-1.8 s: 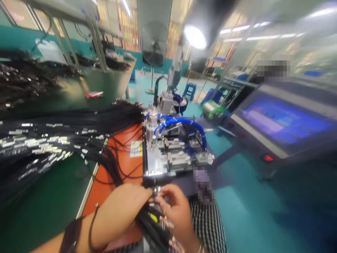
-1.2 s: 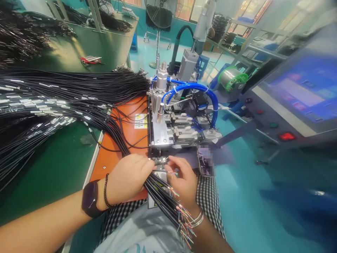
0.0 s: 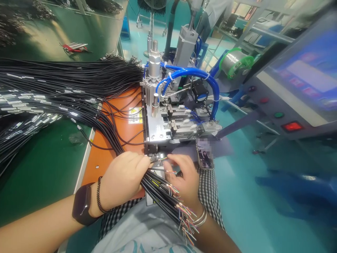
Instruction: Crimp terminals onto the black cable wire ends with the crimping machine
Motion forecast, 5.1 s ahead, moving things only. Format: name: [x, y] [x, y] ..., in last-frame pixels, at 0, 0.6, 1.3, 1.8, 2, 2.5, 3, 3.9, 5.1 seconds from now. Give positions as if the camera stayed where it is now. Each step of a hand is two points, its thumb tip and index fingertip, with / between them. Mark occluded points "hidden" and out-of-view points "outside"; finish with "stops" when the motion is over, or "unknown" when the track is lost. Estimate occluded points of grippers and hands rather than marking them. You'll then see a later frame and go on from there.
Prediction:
bundle of black cables: [160, 193] [160, 192] [160, 194] [159, 192] [159, 193] [160, 191] stops
left hand: [146, 172]/[144, 171] [144, 172]/[144, 171] [148, 176]/[144, 174] [148, 172]/[145, 172] [149, 173]/[146, 173] [148, 173]/[151, 168] [143, 167]/[157, 158] [145, 162]/[155, 159] [143, 164]/[151, 160]
right hand: [165, 164]/[164, 161] [164, 163]/[161, 167] [161, 163]/[160, 169] [161, 161]/[160, 164] [162, 160]/[163, 167] [163, 161]/[161, 163] [166, 156]/[167, 160] [166, 157]/[166, 159] [166, 153]/[164, 157]

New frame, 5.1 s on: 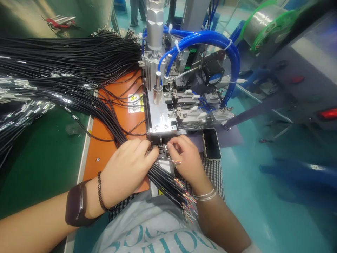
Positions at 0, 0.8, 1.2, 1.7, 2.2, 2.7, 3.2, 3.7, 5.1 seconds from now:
bundle of black cables: [165, 183] [162, 193] [163, 187] [165, 185] [166, 181] [165, 183] [163, 184] [164, 184] [166, 181]
single black cable: [160, 150] [129, 120] stops
single black cable: hidden [162, 169] [159, 167] [157, 153] [157, 152] [157, 152] [160, 147] stops
left hand: [146, 157]/[154, 152] [141, 165]/[149, 157] [141, 162]/[147, 157] [151, 159]/[156, 153] [147, 158]/[151, 156] [150, 157]/[148, 160] [147, 157]/[160, 147] [147, 156]/[165, 148] [148, 155]/[154, 152]
right hand: [170, 146]/[168, 149] [172, 149]/[169, 148] [170, 174]/[161, 175] [165, 155]/[156, 153] [167, 154]/[165, 152] [163, 154]/[158, 155] [167, 148]/[164, 150] [170, 148]/[170, 152] [170, 143]/[167, 143]

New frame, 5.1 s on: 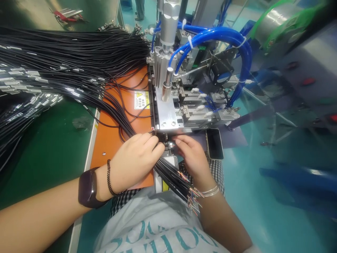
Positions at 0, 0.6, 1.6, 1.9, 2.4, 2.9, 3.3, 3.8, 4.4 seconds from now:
bundle of black cables: [171, 177] [167, 184] [169, 178] [173, 182] [173, 181] [172, 180] [170, 191] [169, 187] [170, 188]
single black cable: hidden hidden hidden hidden hidden hidden [169, 153] [168, 162] [165, 153]
left hand: [154, 151]/[159, 148] [150, 159]/[154, 155] [149, 149]/[157, 143] [157, 163]/[159, 156] [153, 152]/[165, 146] [155, 151]/[162, 146] [159, 161]/[159, 156] [159, 164]/[154, 160] [157, 164]/[166, 150]
right hand: [175, 140]/[172, 140] [173, 142]/[175, 145] [173, 164]/[165, 160] [170, 158]/[165, 154] [172, 156]/[172, 155] [176, 165]/[174, 160] [183, 156]/[176, 156] [181, 164]/[177, 159] [174, 153]/[163, 148]

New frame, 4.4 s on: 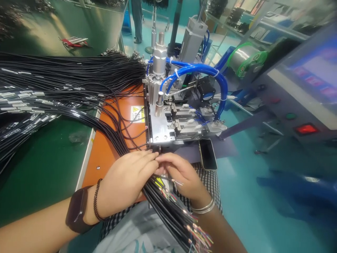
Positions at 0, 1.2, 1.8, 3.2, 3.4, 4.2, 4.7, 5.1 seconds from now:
bundle of black cables: [163, 202] [167, 197] [167, 195] [166, 192] [167, 192] [167, 193] [166, 190] [165, 190]
single black cable: [159, 166] [157, 161] [157, 160] [162, 159] stops
left hand: [152, 177]/[160, 163] [151, 168]/[150, 170] [148, 169]/[148, 172] [151, 165]/[162, 159] [152, 166]/[164, 159] [152, 166]/[164, 158] [150, 163]/[165, 157] [146, 167]/[164, 157]
right hand: [167, 166]/[156, 161] [167, 163]/[165, 165] [164, 164]/[161, 165] [168, 157]/[168, 159] [170, 156]/[168, 156] [170, 157]/[169, 158] stops

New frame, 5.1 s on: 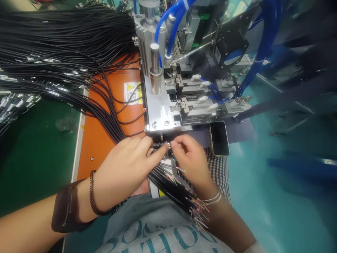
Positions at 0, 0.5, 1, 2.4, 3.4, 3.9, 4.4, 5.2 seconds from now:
bundle of black cables: [167, 185] [167, 184] [167, 186] [166, 200] [161, 192] [165, 187] [163, 183] [161, 183]
single black cable: hidden hidden hidden [161, 175] [159, 155] [159, 152] [158, 150] [154, 152]
left hand: [145, 158]/[166, 146] [147, 158]/[167, 146] [145, 155]/[160, 147] [138, 166]/[146, 158] [148, 163]/[157, 153] [147, 156]/[152, 161] [145, 154]/[146, 162] [140, 157]/[146, 166]
right hand: [174, 143]/[173, 148] [174, 144]/[173, 148] [171, 143]/[168, 141] [175, 179]/[167, 182] [165, 157]/[158, 154] [170, 153]/[168, 149] [168, 154]/[165, 151] [160, 150]/[155, 158]

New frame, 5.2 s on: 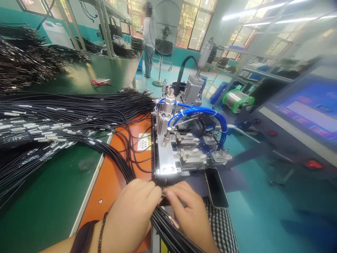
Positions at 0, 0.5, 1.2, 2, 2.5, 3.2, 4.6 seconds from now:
bundle of black cables: [167, 231] [165, 225] [164, 223] [173, 230] [174, 234] [174, 234] [175, 236]
single black cable: [163, 194] [163, 193] [168, 187] [170, 190] stops
left hand: [150, 200]/[155, 209] [152, 201]/[159, 205] [157, 197]/[171, 189] [159, 197]/[169, 190] [157, 195]/[172, 191] [160, 196]/[172, 191] [161, 198]/[162, 198]
right hand: [169, 192]/[163, 201] [169, 189]/[167, 199] [172, 187]/[174, 197] [176, 190]/[175, 192] [177, 187]/[176, 191] [178, 188]/[175, 191] [175, 188]/[174, 193]

